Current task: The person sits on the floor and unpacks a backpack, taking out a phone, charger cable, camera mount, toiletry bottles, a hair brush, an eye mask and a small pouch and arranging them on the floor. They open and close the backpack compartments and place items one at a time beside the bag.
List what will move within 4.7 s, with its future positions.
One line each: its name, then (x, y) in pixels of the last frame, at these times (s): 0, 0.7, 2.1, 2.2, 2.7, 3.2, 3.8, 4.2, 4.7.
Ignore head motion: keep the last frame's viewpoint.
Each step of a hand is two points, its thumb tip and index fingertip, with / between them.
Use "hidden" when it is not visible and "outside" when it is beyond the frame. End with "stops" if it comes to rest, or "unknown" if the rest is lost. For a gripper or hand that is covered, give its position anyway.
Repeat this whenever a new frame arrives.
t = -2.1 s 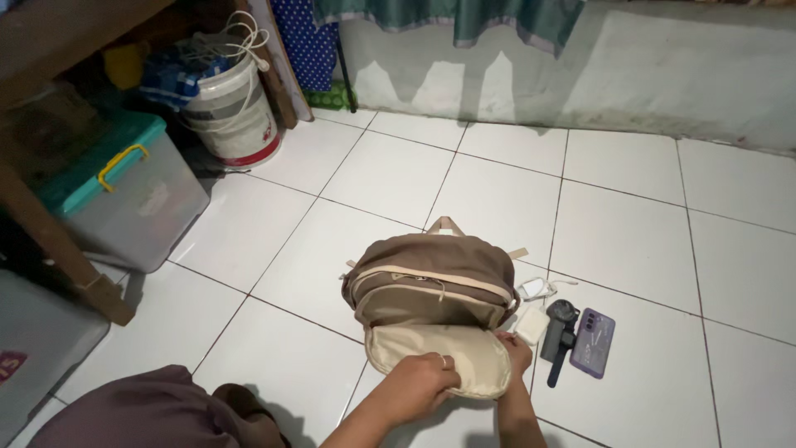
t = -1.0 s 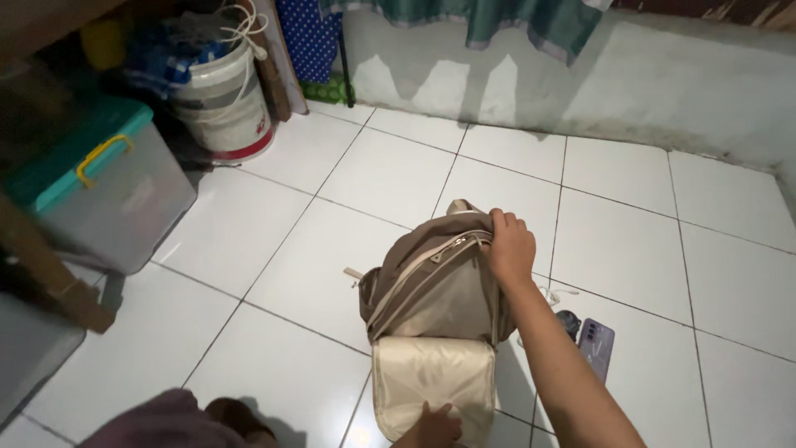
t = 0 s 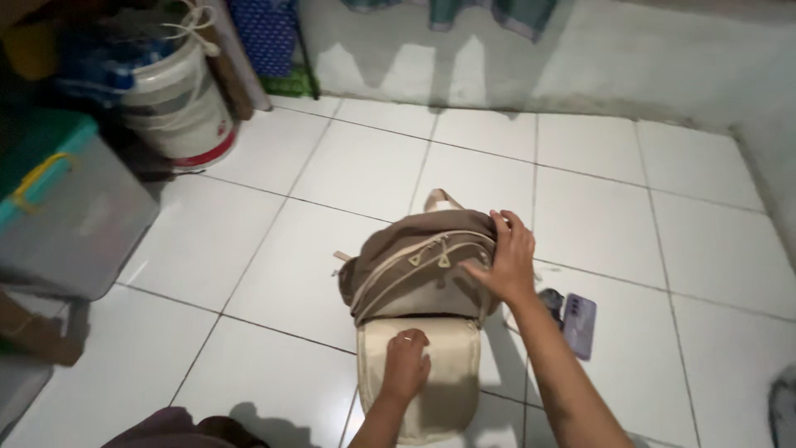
gray camera mount: (550, 302) (545, 311) (459, 306) (442, 309) (442, 316) (457, 306) (465, 319) stops
black smartwatch: (558, 319) (558, 319) (558, 319) (558, 319) (558, 319) (558, 319) (558, 319) (544, 324) (533, 327)
left hand: (424, 357)/(426, 344) (441, 354)/(447, 348) (398, 310)/(403, 292) (402, 310)/(411, 296) (428, 330)/(432, 310) (430, 330)/(439, 306) (424, 318)/(429, 294) (418, 326)/(432, 309) (428, 324)/(439, 315)
right hand: (463, 262)/(497, 211) (535, 333)/(541, 338) (448, 338)/(444, 315) (448, 332)/(451, 317) (447, 330)/(452, 299) (444, 316)/(467, 306) (492, 327)/(497, 336) (523, 346)/(542, 356) (537, 337)/(539, 335)

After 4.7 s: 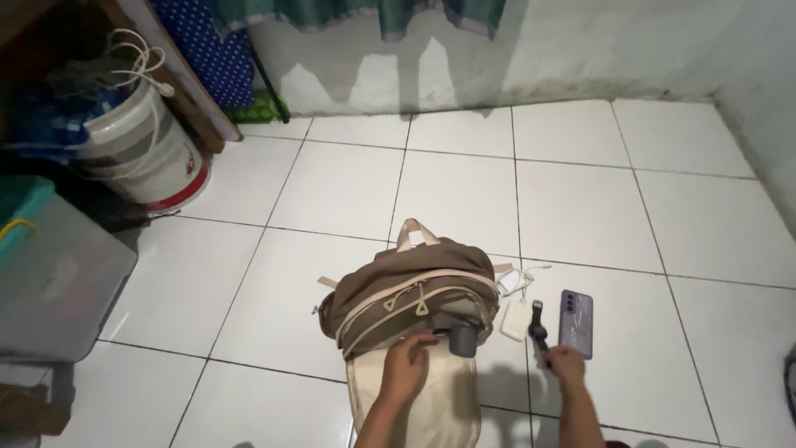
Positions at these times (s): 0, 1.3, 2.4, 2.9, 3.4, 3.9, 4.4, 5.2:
black smartwatch: (537, 331) (427, 341) (383, 349) stops
white power bank: (515, 320) (515, 320) (512, 317) (521, 329) (549, 323) (494, 333) (450, 325) (419, 340)
left hand: (422, 349)/(433, 338) (403, 360)/(395, 345) (396, 355)/(403, 347) (398, 354)/(403, 349) (445, 355)/(451, 354) (452, 341)/(453, 298) (429, 314)/(436, 298) (386, 318)/(389, 298)
right hand: (541, 343)/(544, 340) (459, 331)/(461, 320) (507, 321)/(531, 311) (506, 340)/(538, 324) (530, 331)/(551, 309) (492, 358)/(488, 300) (448, 329)/(450, 292) (433, 335)/(432, 334)

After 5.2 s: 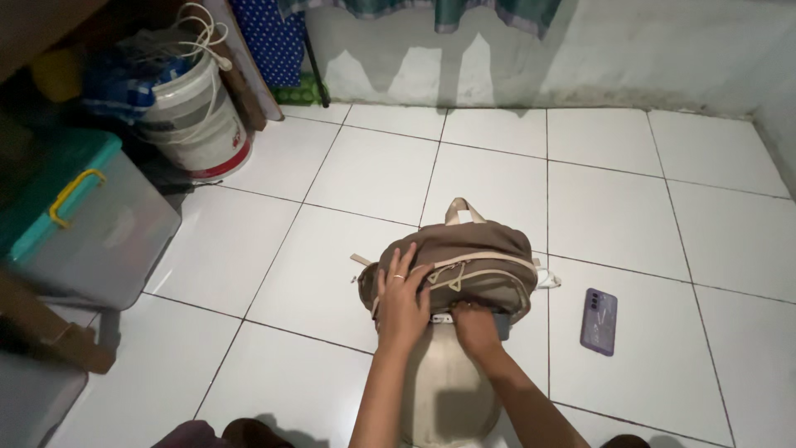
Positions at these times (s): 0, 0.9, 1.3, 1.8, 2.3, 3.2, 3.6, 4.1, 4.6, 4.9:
white charger with cable: (545, 277) (530, 275) (535, 298) (557, 325) (525, 314) (431, 321) stops
purple smartphone: (599, 321) (599, 321) (599, 321) (599, 321) (599, 321) (599, 321) (607, 321) (605, 319) (582, 293) (484, 326)
left hand: (425, 287)/(430, 269) (498, 344)/(505, 339) (502, 355)/(506, 350) (453, 342)/(460, 338) (387, 258)/(403, 233) (394, 263)/(408, 237) (396, 268)/(405, 243) (403, 263)/(411, 241) (400, 274)/(408, 246) (397, 278)/(408, 250)
right hand: (458, 315)/(457, 315) (540, 292)/(535, 271) (542, 304)/(537, 285) (546, 318)/(551, 315) (533, 336)/(517, 312) (566, 324)/(567, 330) (584, 332)/(622, 344) (579, 325)/(594, 336) (558, 330)/(548, 281) (471, 352)/(471, 312)

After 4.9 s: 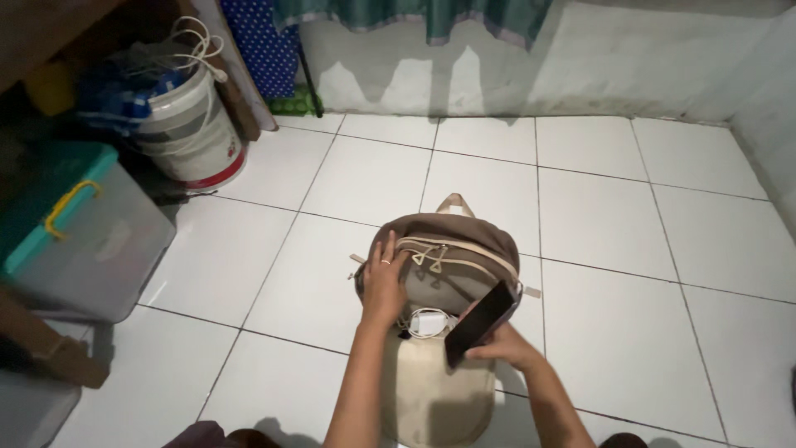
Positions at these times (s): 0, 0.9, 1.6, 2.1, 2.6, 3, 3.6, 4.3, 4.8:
brown backpack with beige trim: (442, 286) (446, 294) (443, 300) (444, 305) (440, 297) (438, 289) (435, 291) (435, 300) (445, 295)
purple smartphone: (480, 322) (466, 306) (469, 316) (469, 316) (469, 316) (469, 316) hidden hidden hidden
left hand: (397, 281)/(407, 253) (369, 306)/(369, 295) (378, 324)/(384, 327) (402, 369)/(401, 375) (394, 336)/(405, 339) (384, 324)/(393, 325) (361, 314)/(368, 312) (472, 315)/(471, 308) (414, 288)/(411, 290)
right hand: (469, 351)/(468, 313) (448, 308)/(494, 303) (515, 331)/(506, 327) (499, 333)/(486, 334) (508, 333)/(501, 336) (524, 314)/(523, 322) (481, 289)/(481, 299) (495, 299)/(488, 303) (491, 299)/(503, 299)

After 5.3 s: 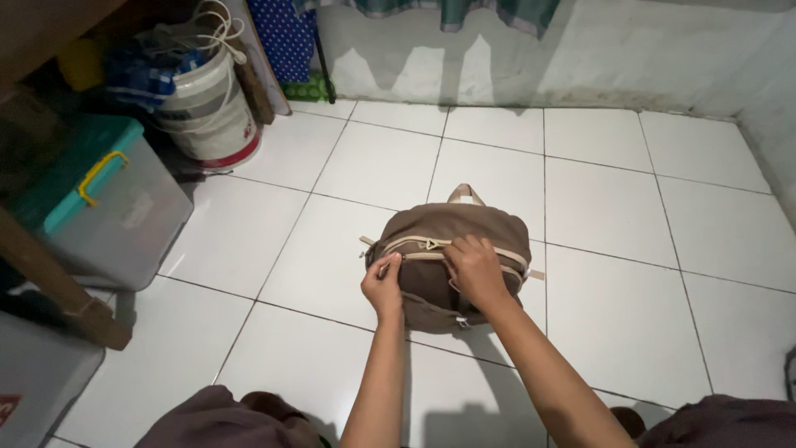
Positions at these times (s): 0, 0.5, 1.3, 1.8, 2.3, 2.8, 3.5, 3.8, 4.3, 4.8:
brown backpack with beige trim: (450, 266) (442, 262) (457, 274) (467, 275) (466, 274) (467, 276) (462, 279) stops
left hand: (396, 256)/(395, 256) (378, 302)/(377, 302) (406, 259)/(398, 246) (416, 249)/(414, 243) (416, 250)/(414, 245) (427, 261)/(430, 248) (444, 260)/(442, 253) (472, 258)/(467, 250) (471, 251)/(467, 245) (459, 244)/(455, 239)
right hand: (445, 260)/(448, 256) (459, 244)/(463, 238) (520, 262)/(520, 243) (525, 249)/(527, 241) (517, 252)/(517, 245) (502, 255)/(507, 246) (465, 254)/(466, 254) (497, 246)/(495, 249) (568, 278)/(563, 281) (552, 302)/(547, 306)

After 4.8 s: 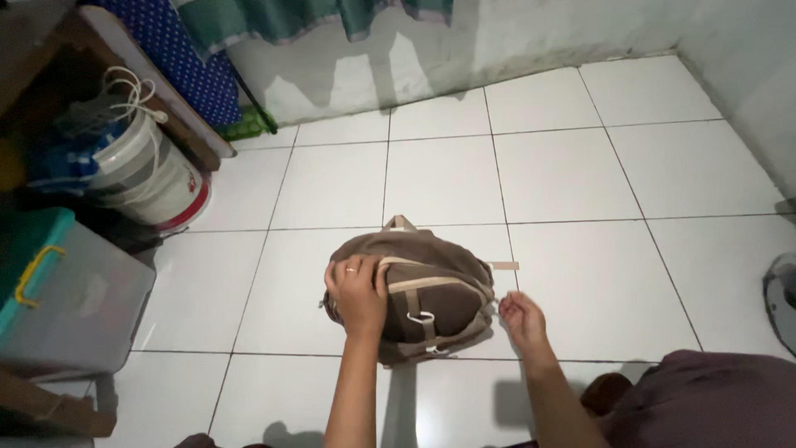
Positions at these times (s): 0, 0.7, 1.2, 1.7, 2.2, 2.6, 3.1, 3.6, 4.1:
left hand: (384, 263)/(379, 258) (384, 265)/(379, 262) (381, 277)/(372, 275) (378, 279)/(364, 282) (325, 294)/(318, 292) (338, 330)/(327, 332) (350, 343)/(350, 344) (372, 263)/(366, 239) (356, 220)/(346, 204)
right hand: (514, 288)/(510, 293) (493, 311)/(492, 309) (501, 273)/(503, 269) (407, 277)/(417, 269) (400, 283)/(394, 242) (406, 292)/(396, 242) (418, 303)/(402, 251) (427, 343)/(416, 338) (438, 439)/(431, 433)

